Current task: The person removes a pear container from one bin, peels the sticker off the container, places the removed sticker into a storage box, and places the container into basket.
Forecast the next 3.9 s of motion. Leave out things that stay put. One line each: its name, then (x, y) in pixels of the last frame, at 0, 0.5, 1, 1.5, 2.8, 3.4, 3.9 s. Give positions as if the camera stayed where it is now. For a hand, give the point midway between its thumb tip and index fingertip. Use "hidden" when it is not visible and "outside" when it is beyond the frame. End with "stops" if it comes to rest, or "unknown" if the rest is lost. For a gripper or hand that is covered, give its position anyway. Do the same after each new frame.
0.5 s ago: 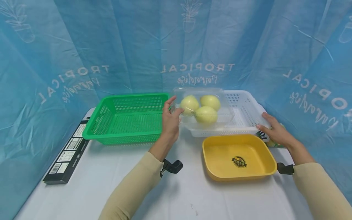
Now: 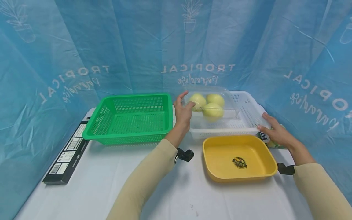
clear plastic container of pears: (210, 105) (213, 109) (215, 112) (215, 114) (218, 116) stops
left hand: (187, 98) (194, 100) (198, 102) (199, 104) (198, 109) (199, 110) (198, 113)

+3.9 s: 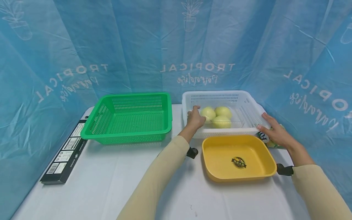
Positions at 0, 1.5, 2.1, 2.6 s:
left hand: (197, 112) (199, 113) (197, 115) (190, 116)
right hand: (255, 120) (255, 120) (257, 116) (248, 115)

